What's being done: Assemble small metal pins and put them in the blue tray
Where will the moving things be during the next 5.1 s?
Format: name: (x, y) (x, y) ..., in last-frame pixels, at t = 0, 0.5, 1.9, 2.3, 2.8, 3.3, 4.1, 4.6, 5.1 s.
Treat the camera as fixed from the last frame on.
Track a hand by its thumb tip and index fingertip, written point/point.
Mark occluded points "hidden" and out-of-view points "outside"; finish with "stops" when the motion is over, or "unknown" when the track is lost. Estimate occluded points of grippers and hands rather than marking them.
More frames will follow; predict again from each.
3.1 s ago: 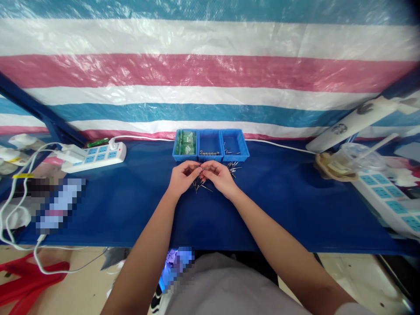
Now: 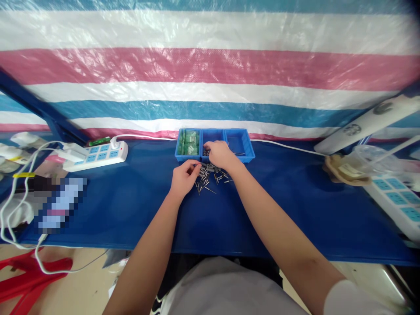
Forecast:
left hand: (200, 165)/(200, 165) (200, 165)/(200, 165) (201, 166)/(200, 165) (200, 166)/(200, 165) (200, 166)/(200, 165) (170, 276)/(180, 278) (195, 214)/(199, 214) (209, 170)/(211, 164) (206, 169)/(206, 163)
right hand: (213, 152)/(203, 148) (213, 152)/(204, 146) (220, 172)/(211, 165) (219, 172)/(211, 166) (219, 172)/(210, 165) (219, 173)/(211, 164) (216, 171)/(212, 161) (211, 168)/(215, 157) (212, 165)/(214, 160)

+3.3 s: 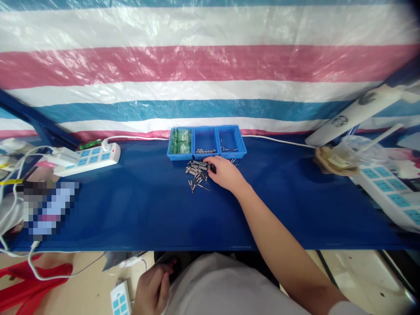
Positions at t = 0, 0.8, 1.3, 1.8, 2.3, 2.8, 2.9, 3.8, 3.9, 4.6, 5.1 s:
small metal pin: hidden (208, 162) (204, 161) (200, 162) (198, 164) (198, 164) (197, 164) (197, 163) (197, 163) (200, 160) (202, 160)
left hand: (165, 274)/(176, 275) (186, 212)/(191, 212) (201, 168)/(203, 161) (198, 166)/(198, 160) (198, 166)/(198, 166) (199, 167)/(199, 161) (198, 167)/(199, 161) (197, 165)/(198, 163) (197, 165)/(198, 165) (162, 268)/(162, 266) (163, 273)/(156, 260)
right hand: (211, 170)/(203, 162) (208, 168)/(204, 159) (202, 166)/(206, 155) (203, 163)/(205, 158) (198, 170)/(197, 161) (199, 164)/(201, 161) (199, 164)/(200, 161) (199, 165)/(199, 162) (198, 165)/(198, 162) (201, 160)/(201, 159) (203, 159)/(203, 158)

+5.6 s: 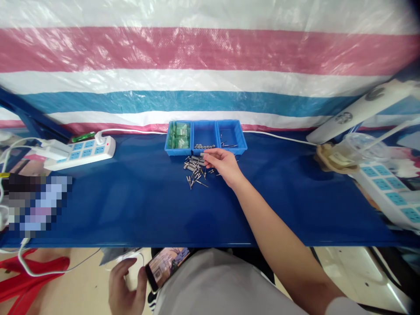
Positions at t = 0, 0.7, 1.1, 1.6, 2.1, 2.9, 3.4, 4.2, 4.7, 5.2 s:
left hand: (141, 265)/(135, 261) (202, 154)/(203, 145) (200, 160)/(199, 151) (200, 160)/(199, 152) (199, 159)/(199, 151) (207, 210)/(210, 209) (168, 261)/(173, 263) (161, 257)/(168, 263) (209, 157)/(211, 150) (201, 158)/(202, 155)

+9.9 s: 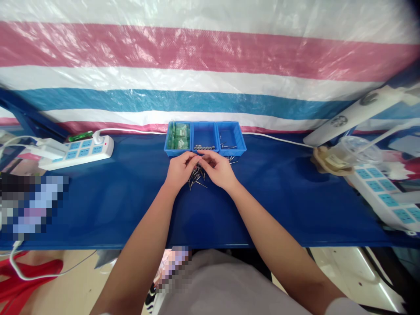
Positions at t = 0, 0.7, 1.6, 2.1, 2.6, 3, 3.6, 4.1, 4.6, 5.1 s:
right hand: (199, 159)/(196, 153) (202, 154)/(205, 152) stops

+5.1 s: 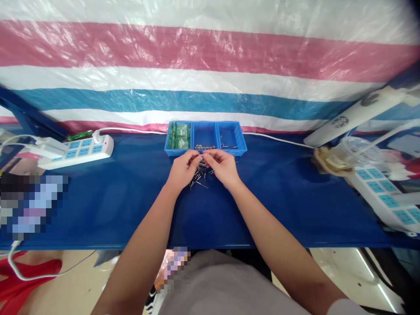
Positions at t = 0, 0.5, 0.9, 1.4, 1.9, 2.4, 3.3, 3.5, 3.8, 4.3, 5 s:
small metal pin: (201, 155) (201, 155) (203, 150) (210, 147) (205, 144) (202, 145) hidden hidden hidden hidden hidden
small metal pin: hidden hidden hidden hidden hidden hidden hidden hidden (189, 166) (198, 158) (201, 155)
left hand: (201, 158)/(200, 158) (198, 156)/(202, 157) (195, 153)/(197, 148) (196, 156)/(199, 149) (195, 156)/(199, 149) (192, 154)/(196, 148) (176, 146)/(181, 144) (177, 146)/(181, 145) (177, 147)/(182, 145) (185, 150)/(189, 148) (199, 158)/(200, 153)
right hand: (203, 154)/(203, 154) (201, 157)/(200, 153) (206, 151)/(206, 148) (214, 146)/(214, 141) (208, 143)/(205, 139) (205, 143)/(201, 144) (192, 172)/(188, 172) (191, 172)/(188, 171) (191, 172)/(187, 170) (199, 155)/(203, 152) (206, 148)/(207, 149)

